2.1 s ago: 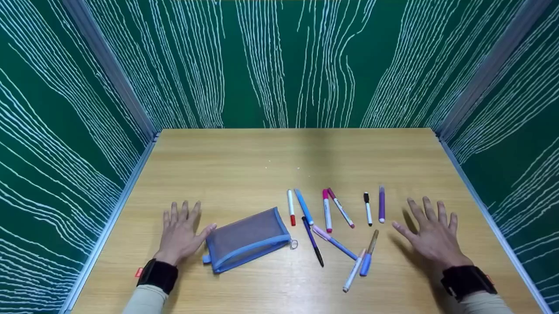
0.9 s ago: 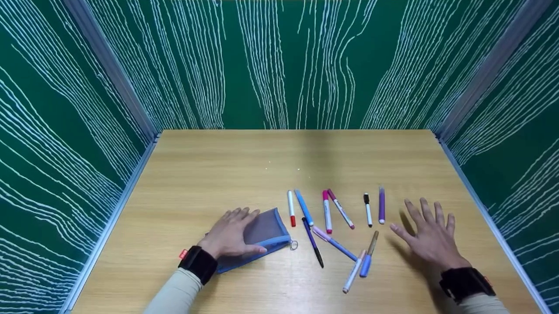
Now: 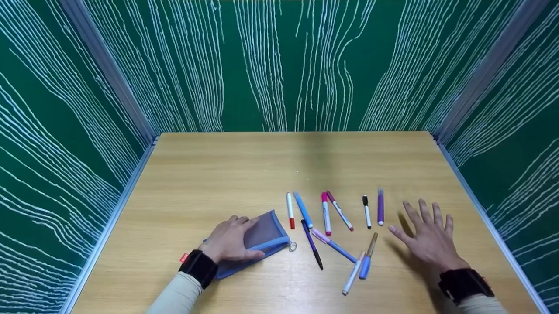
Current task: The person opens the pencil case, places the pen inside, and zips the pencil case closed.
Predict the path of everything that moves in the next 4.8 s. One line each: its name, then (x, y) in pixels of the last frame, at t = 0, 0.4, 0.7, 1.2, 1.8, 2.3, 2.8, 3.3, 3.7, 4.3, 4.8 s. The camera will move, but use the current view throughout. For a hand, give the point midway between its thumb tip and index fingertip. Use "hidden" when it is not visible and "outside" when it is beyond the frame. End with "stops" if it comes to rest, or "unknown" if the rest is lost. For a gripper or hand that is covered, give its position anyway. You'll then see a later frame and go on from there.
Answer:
left hand: (272, 234) (268, 232) (266, 230) (263, 226) (264, 231) stops

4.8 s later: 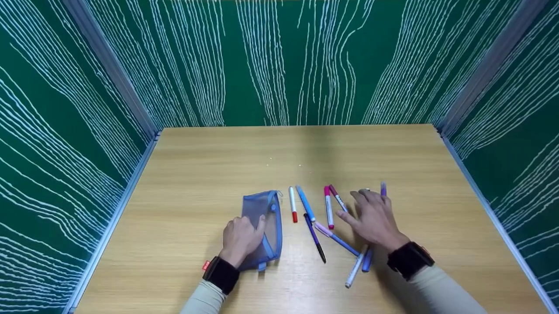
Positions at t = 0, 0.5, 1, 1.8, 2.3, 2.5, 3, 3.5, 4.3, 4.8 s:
white marker with red cap: (293, 204) (293, 204) (293, 204) (293, 204) (292, 202) (291, 201) (294, 200) (291, 210) (273, 225) (255, 220)
right hand: (357, 201) (340, 200) (324, 202) (305, 208) (306, 209) (307, 208) (310, 207) (306, 218) (286, 233) (277, 229)

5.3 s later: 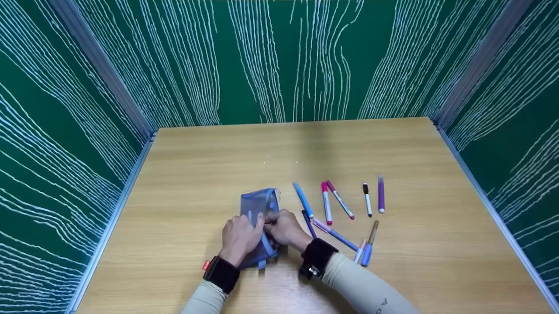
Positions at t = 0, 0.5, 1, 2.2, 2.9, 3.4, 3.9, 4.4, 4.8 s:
dark purple and black pen: (311, 229) (311, 229) (311, 229) (310, 229) (310, 228) (304, 225) (297, 220) (286, 213) (278, 214)
right hand: (272, 225) (284, 223) (307, 220) (327, 231) (329, 231) (322, 230) (310, 224) (298, 214) (288, 216)

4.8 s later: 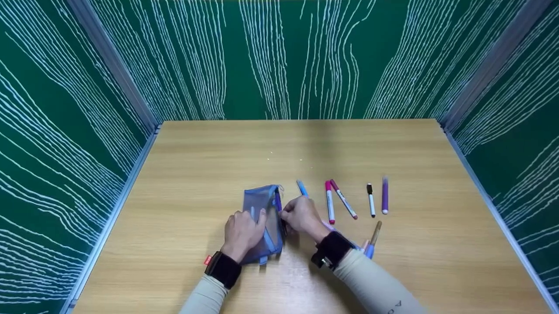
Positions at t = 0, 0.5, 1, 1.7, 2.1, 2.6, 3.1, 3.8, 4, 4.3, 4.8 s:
dark purple and black pen: (281, 211) (268, 211) (254, 212) stops
right hand: (291, 214) (279, 224) (276, 226) (286, 214) (298, 203) (316, 194) (323, 198) (324, 199) (324, 198) (322, 200) (313, 200)

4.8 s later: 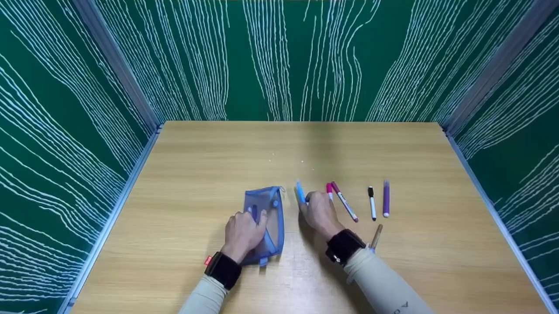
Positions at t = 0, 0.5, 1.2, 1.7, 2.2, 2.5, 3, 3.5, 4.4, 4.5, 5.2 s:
light blue pen: (302, 196) (296, 207) (286, 213) (276, 223) hidden hidden hidden hidden hidden hidden hidden
right hand: (314, 202) (307, 209) (298, 217) (287, 223) (279, 228) (275, 228) (276, 222) (288, 217) (315, 216) (317, 215) (337, 218)

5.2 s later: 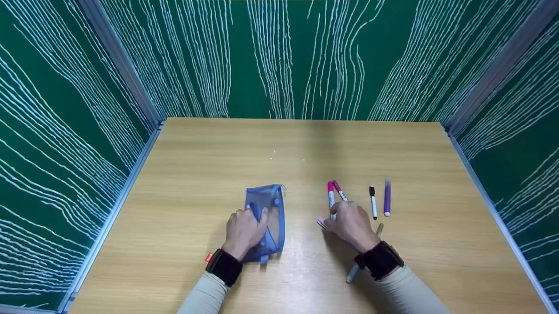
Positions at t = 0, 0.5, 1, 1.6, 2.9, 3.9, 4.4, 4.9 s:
blue pen with pink cap: (323, 224) (323, 224) (329, 230) (327, 229) (303, 221) (278, 222) hidden hidden
right hand: (338, 217) (351, 223) (352, 232) (348, 231) (312, 217) (286, 218) (282, 223) (278, 222)

